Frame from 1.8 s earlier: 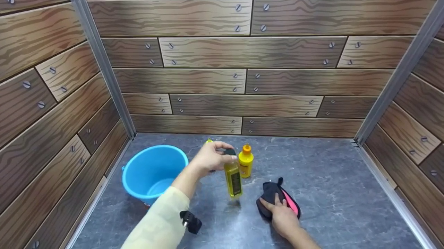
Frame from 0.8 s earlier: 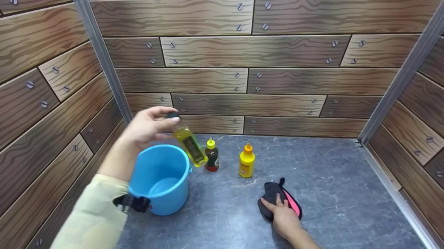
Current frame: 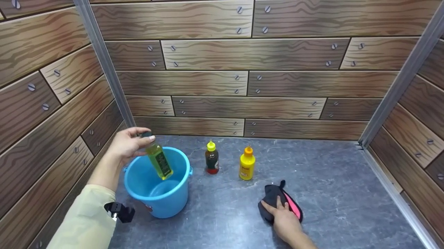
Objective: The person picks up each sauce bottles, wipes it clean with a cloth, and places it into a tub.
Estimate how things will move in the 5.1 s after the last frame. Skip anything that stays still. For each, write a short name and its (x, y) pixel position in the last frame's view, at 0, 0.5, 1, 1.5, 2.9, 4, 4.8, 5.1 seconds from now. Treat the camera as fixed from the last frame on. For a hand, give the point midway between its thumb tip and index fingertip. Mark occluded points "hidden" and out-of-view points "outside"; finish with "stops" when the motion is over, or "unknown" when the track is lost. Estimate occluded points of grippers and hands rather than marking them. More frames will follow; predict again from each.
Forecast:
olive oil bottle with black cap: (158, 159) (158, 171) stops
yellow mustard bottle with orange cap: (247, 165) (247, 165) (247, 165) (247, 165) (247, 165) (247, 166) (240, 185) (238, 191)
left hand: (162, 138) (164, 150) (165, 155) (165, 155) (249, 133) (257, 152) (251, 170) (248, 176)

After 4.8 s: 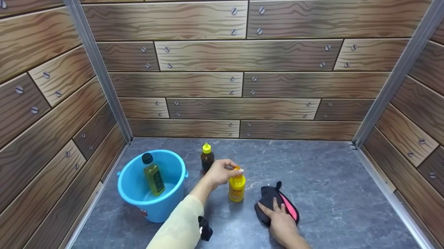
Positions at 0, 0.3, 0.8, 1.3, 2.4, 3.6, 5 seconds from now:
yellow mustard bottle with orange cap: (237, 187) (234, 193) (234, 195) (233, 196) (231, 193) (232, 189) (233, 195)
black and pink cloth: (276, 203) (276, 202) (275, 202) (256, 196) (238, 191) (239, 194) (254, 205)
left hand: (247, 172) (245, 178) stops
right hand: (271, 215) (271, 213) (272, 210) (264, 203) (241, 199) (241, 204) (251, 218)

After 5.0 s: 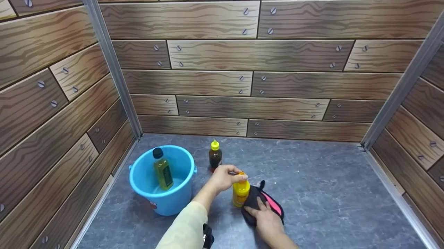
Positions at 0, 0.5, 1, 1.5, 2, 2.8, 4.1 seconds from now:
black and pink cloth: (261, 203) (268, 199) (267, 197) (264, 196) (257, 193) (246, 187) (243, 187)
right hand: (257, 215) (268, 207) (268, 203) (267, 204) (263, 202) (252, 198) (247, 196)

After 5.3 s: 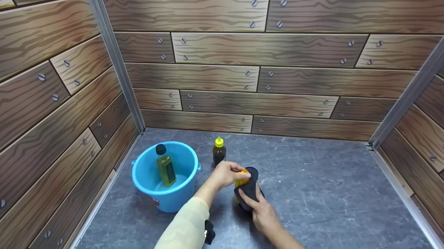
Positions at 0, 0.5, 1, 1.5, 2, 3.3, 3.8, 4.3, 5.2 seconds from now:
black and pink cloth: (249, 189) (250, 190) (254, 195) (256, 199) (258, 201) (275, 197) (272, 197) (269, 195) (259, 189)
right hand: (249, 199) (250, 202) (251, 206) (251, 211) (254, 212) (275, 206) (273, 205) (272, 204) (264, 199)

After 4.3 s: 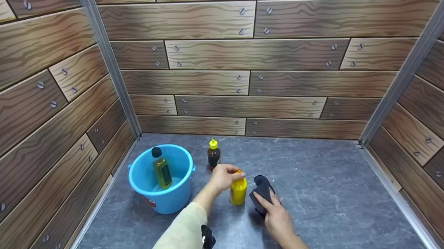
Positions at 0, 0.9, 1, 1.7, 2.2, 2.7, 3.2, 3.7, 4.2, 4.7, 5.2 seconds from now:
black and pink cloth: (262, 194) (253, 187) (252, 187) (244, 185) (241, 185) (242, 185) (243, 187) (243, 187) (244, 190) stops
right hand: (266, 202) (257, 197) (256, 197) (248, 194) (246, 193) (245, 194) (245, 197) (245, 198) (245, 200) (245, 201) (246, 204)

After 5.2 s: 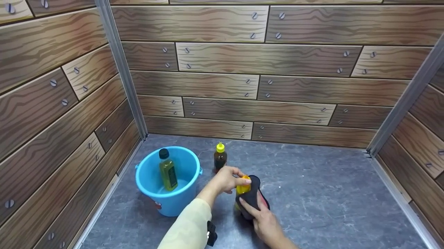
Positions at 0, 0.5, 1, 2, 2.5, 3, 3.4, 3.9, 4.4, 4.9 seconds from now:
black and pink cloth: (252, 197) (251, 201) (254, 207) (264, 210) (272, 210) (271, 206) (267, 201) (257, 192) (249, 192) (247, 192)
right hand: (252, 210) (246, 207) (250, 216) (263, 221) (273, 219) (274, 215) (272, 209) (262, 200) (251, 200) (250, 200)

